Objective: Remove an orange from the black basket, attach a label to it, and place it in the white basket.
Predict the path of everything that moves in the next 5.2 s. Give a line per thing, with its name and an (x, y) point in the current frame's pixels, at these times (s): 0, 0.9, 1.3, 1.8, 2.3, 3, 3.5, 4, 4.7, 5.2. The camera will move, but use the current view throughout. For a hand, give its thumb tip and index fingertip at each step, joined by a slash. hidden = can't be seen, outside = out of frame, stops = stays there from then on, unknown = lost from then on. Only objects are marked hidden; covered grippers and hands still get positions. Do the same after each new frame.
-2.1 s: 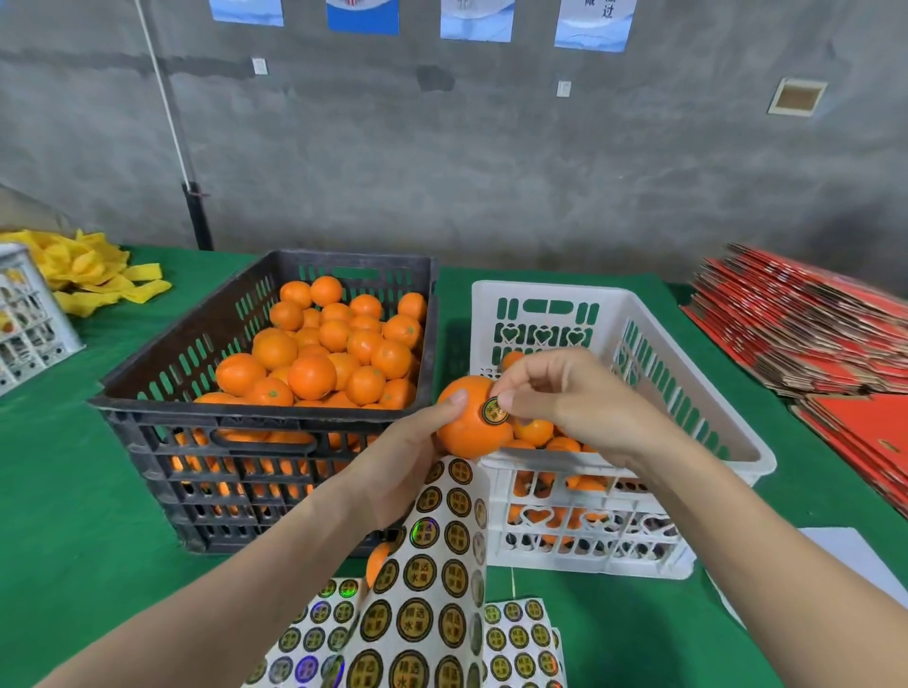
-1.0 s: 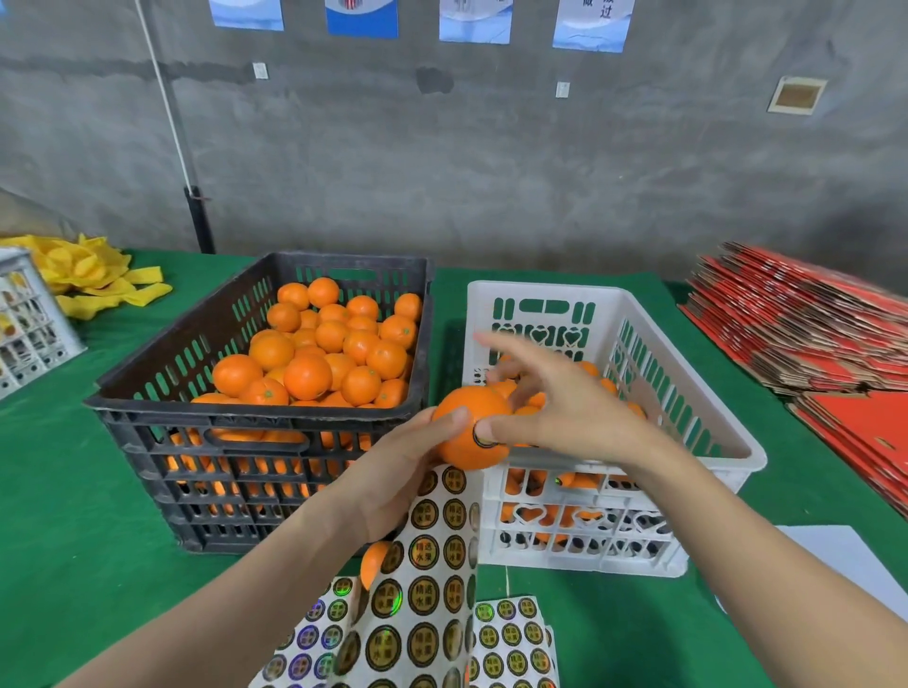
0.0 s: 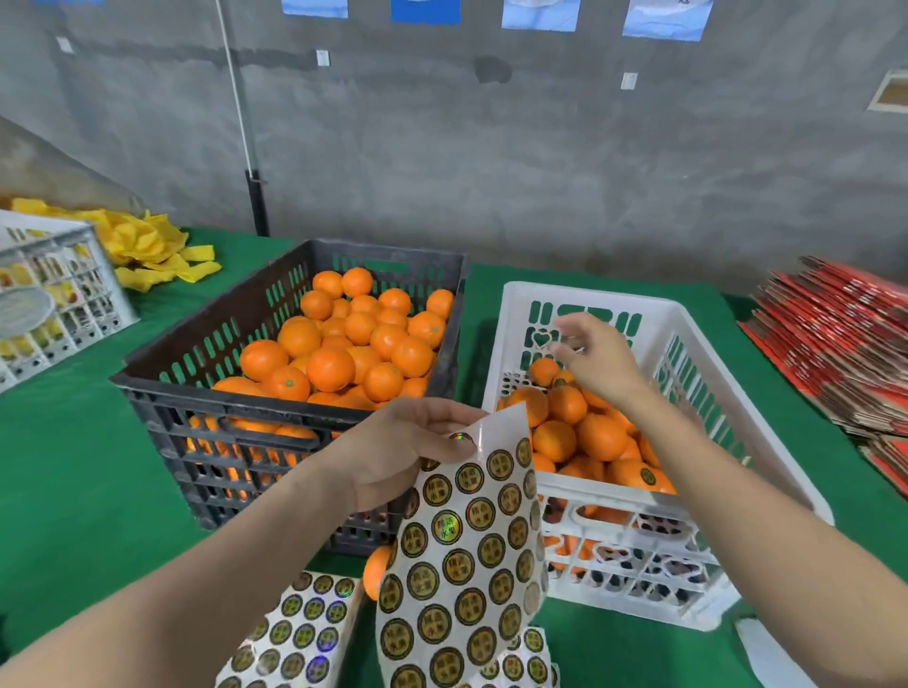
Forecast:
orange: (331, 367) (331, 367) (331, 367) (331, 367) (331, 368) (427, 366) (441, 368) (465, 377) (601, 362) (600, 398)
sheet of round stickers: (461, 546) (471, 549) (469, 559) (461, 545) (447, 497) (432, 635) stops
round gold sticker: hidden (474, 444) (457, 452) (447, 336) (413, 306) (449, 370) (461, 377) (487, 389) (601, 366) (601, 379)
left hand: (468, 460)/(494, 437) (492, 414)/(502, 446) (467, 441)/(457, 462) (415, 370)/(421, 420) (347, 390)/(339, 361) (438, 353)/(457, 345) (454, 375)/(463, 327) (476, 401)/(486, 334) (463, 384)/(481, 375) (448, 559)/(454, 576)
right hand: (551, 346)/(551, 323) (473, 441)/(480, 435) (466, 447)/(471, 456) (442, 434)/(448, 332) (419, 407)/(415, 307) (459, 378)/(458, 378) (467, 372)/(470, 380) (479, 386)/(500, 384) (590, 379)/(596, 344) (585, 392)/(594, 340)

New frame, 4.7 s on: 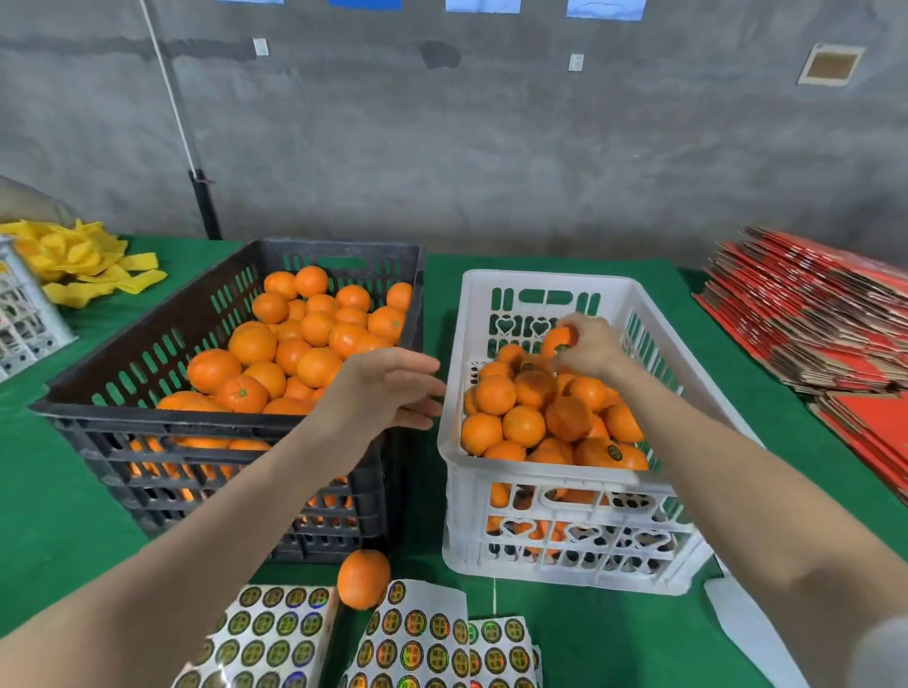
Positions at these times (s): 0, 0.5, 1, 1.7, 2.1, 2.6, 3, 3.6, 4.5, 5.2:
orange: (560, 345) (568, 378) stops
orange: (243, 396) (243, 396) (243, 396) (243, 396) (243, 396) (243, 396) (243, 396) (243, 396) (268, 332) (412, 410)
sheet of round stickers: (411, 643) (411, 643) outside (416, 659) (438, 626) (458, 642) (471, 659) (443, 657) stops
round gold sticker: (562, 349) (565, 361) (567, 373) stops
round gold sticker: hidden hidden hidden hidden hidden hidden (425, 541) (410, 505) (376, 406) (424, 417)
left hand: (419, 380)/(437, 369) (420, 559)/(428, 574) (420, 577)/(423, 581) (428, 538)/(428, 546) (432, 546)/(429, 545) (429, 543)/(431, 544) (432, 550)/(433, 556) (340, 463)/(335, 487) (288, 329)/(270, 318) (419, 368)/(438, 384)
right hand: (552, 362)/(556, 327) (549, 375)/(555, 323) (430, 565)/(428, 546) (437, 542)/(440, 539) (440, 565)/(438, 559) (439, 542)/(444, 541) (437, 536)/(434, 540) (442, 566)/(401, 498) (394, 446)/(379, 408) (427, 409)/(425, 425)

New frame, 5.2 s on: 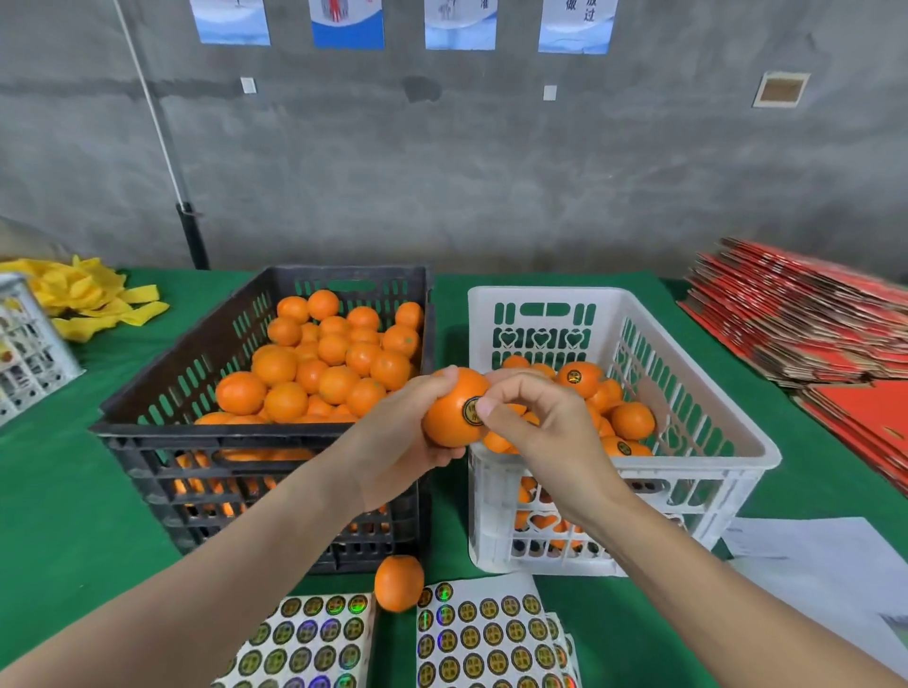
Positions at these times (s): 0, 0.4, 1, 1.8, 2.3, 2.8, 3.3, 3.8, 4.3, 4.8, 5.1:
orange: (457, 407) (474, 409) (549, 362) (626, 418) stops
orange: hidden hidden hidden hidden hidden hidden hidden hidden hidden (348, 376) (364, 312)
sheet of round stickers: (485, 638) (485, 638) (485, 638) (485, 638) (496, 647) (516, 658) (510, 664) (502, 614) stops
round gold sticker: (474, 410) (493, 406) (562, 369) hidden hidden hidden hidden hidden hidden hidden hidden
round gold sticker: hidden hidden hidden hidden hidden (478, 561) (487, 529) (456, 431) (369, 348) (400, 340) (445, 330)
left hand: (463, 369)/(473, 385) (472, 375)/(484, 382) (487, 362)/(511, 379) (445, 591)/(442, 569) (468, 548)/(461, 551) (480, 553)/(484, 557) (470, 566)/(463, 568) (455, 474)/(452, 489) (306, 428)/(312, 413) (361, 382)/(358, 373) (358, 286)/(382, 293)
right hand: (474, 403)/(477, 416) (490, 400)/(495, 408) (529, 388)/(547, 336) (476, 522)/(463, 516) (472, 553)/(476, 555) (482, 539)/(483, 543) (491, 529)/(487, 533) (462, 438)/(461, 431) (388, 387)/(373, 344) (409, 370)/(405, 341) (448, 339)/(443, 331)

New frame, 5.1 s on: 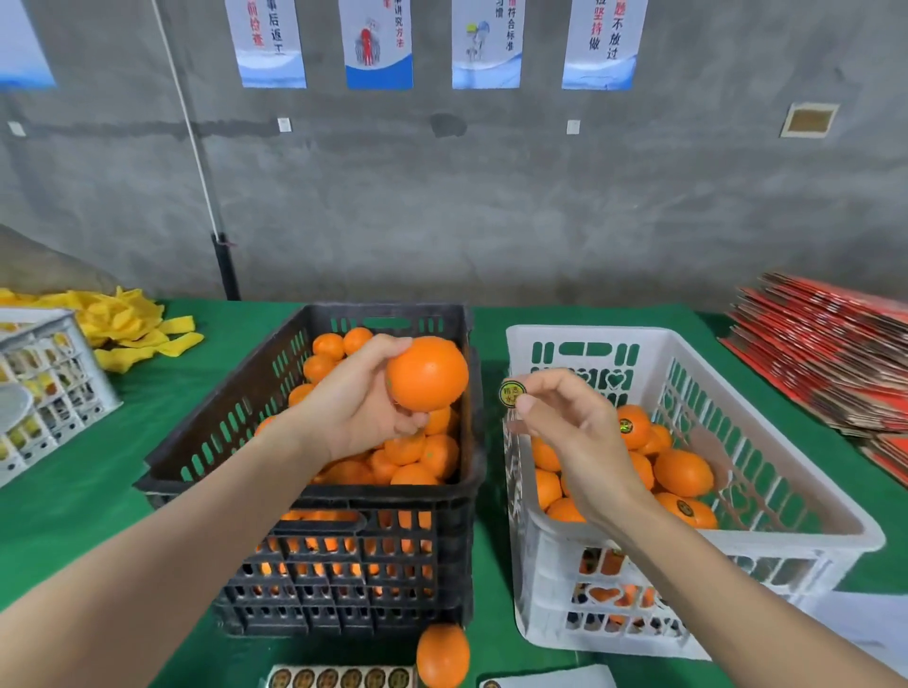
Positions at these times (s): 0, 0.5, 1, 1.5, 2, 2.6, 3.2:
orange: (427, 373) (553, 451) (595, 468) (598, 473) (633, 379) (684, 426) (684, 426)
round gold sticker: (512, 393) (581, 458) (612, 472) (606, 479) (631, 383) hidden hidden
left hand: (416, 342)/(437, 346) (562, 417)/(567, 433) (602, 439)/(581, 448) (583, 433)/(583, 457) (511, 363)/(515, 385) (481, 391)/(495, 405) (492, 601)/(519, 608)
right hand: (513, 401)/(511, 395) (579, 448)/(587, 456) (608, 463)/(620, 474) (606, 464)/(644, 380) (605, 397)/(619, 352) (614, 389)/(616, 364) (514, 664)/(491, 632)

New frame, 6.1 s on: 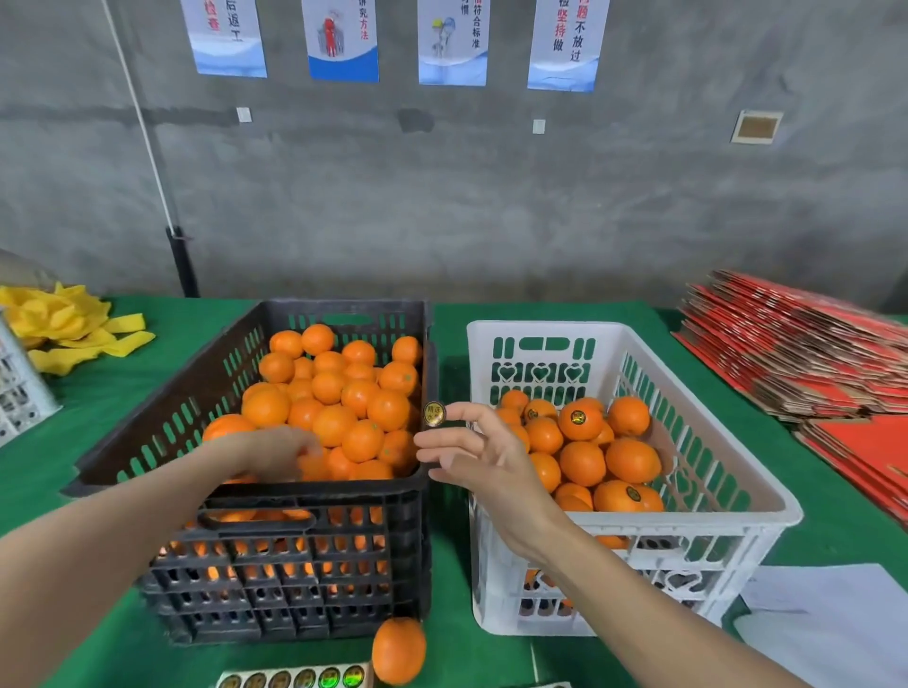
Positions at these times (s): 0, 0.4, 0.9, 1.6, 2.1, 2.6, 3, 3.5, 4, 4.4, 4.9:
orange: (311, 464) (400, 402) (453, 430) (481, 432) (483, 435) (487, 417) (536, 394) (498, 415) stops
round gold sticker: (434, 414) (471, 414) (498, 433) (502, 431) (511, 436) (503, 428) hidden hidden hidden hidden hidden
left hand: (316, 467)/(330, 434) (397, 406)/(404, 376) (439, 394)/(487, 407) (468, 405)/(502, 410) (469, 417)/(500, 415) (487, 388)/(499, 391) (386, 383)/(407, 399) (402, 392)/(421, 405) (469, 580)/(482, 581) (474, 670)/(473, 677) (473, 615)/(474, 629)
right hand: (436, 457)/(434, 418) (475, 413)/(471, 422) (506, 428)/(493, 434) (504, 426)/(504, 437) (506, 440)/(513, 448) (473, 436)/(476, 371) (524, 407)/(543, 382) (493, 466)/(492, 480) outside (507, 639)/(493, 627) (476, 664)/(477, 655)

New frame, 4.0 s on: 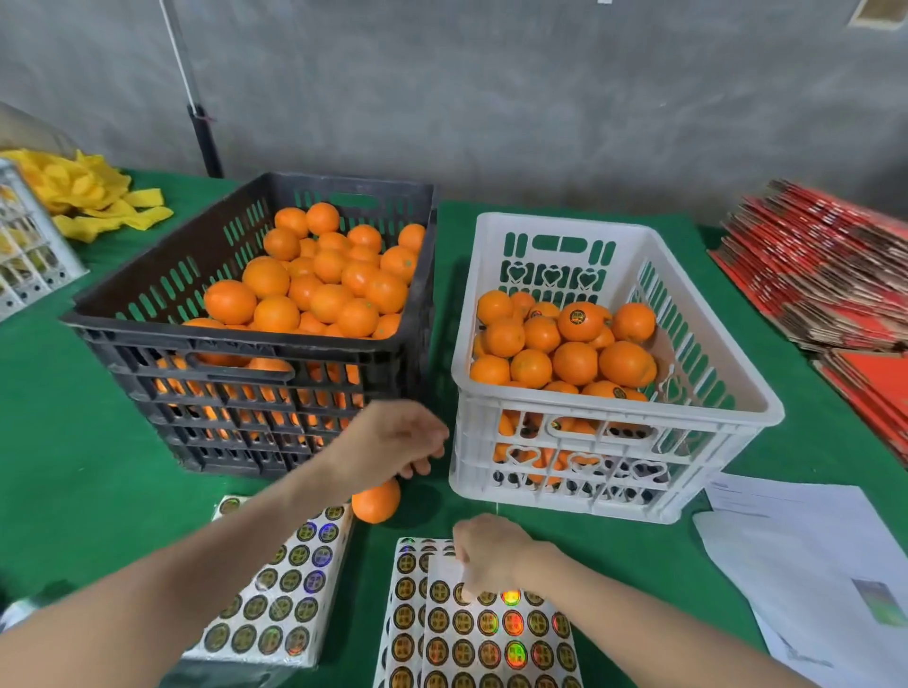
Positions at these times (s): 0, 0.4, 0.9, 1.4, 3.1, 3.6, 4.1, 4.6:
orange: hidden hidden hidden hidden (306, 304) (372, 231) (428, 270) (441, 284)
sheet of round stickers: (499, 631) (489, 582) (451, 556) (447, 569) (467, 522) stops
round gold sticker: hidden hidden hidden hidden (368, 265) (422, 254) (446, 267) (458, 283)
left hand: (433, 438)/(445, 440) (435, 516)/(434, 521) (437, 470)/(436, 481) (429, 461)/(428, 482) (292, 326)/(319, 289) (357, 220)/(382, 217) (426, 257)/(439, 255) (441, 277)/(446, 270)
right hand: (477, 581)/(476, 568) (467, 494)/(456, 484) (432, 506)/(434, 499) (432, 496)/(432, 502) (383, 311)/(372, 269) (426, 258)/(424, 261) (448, 262)/(447, 266) (452, 276)/(468, 258)

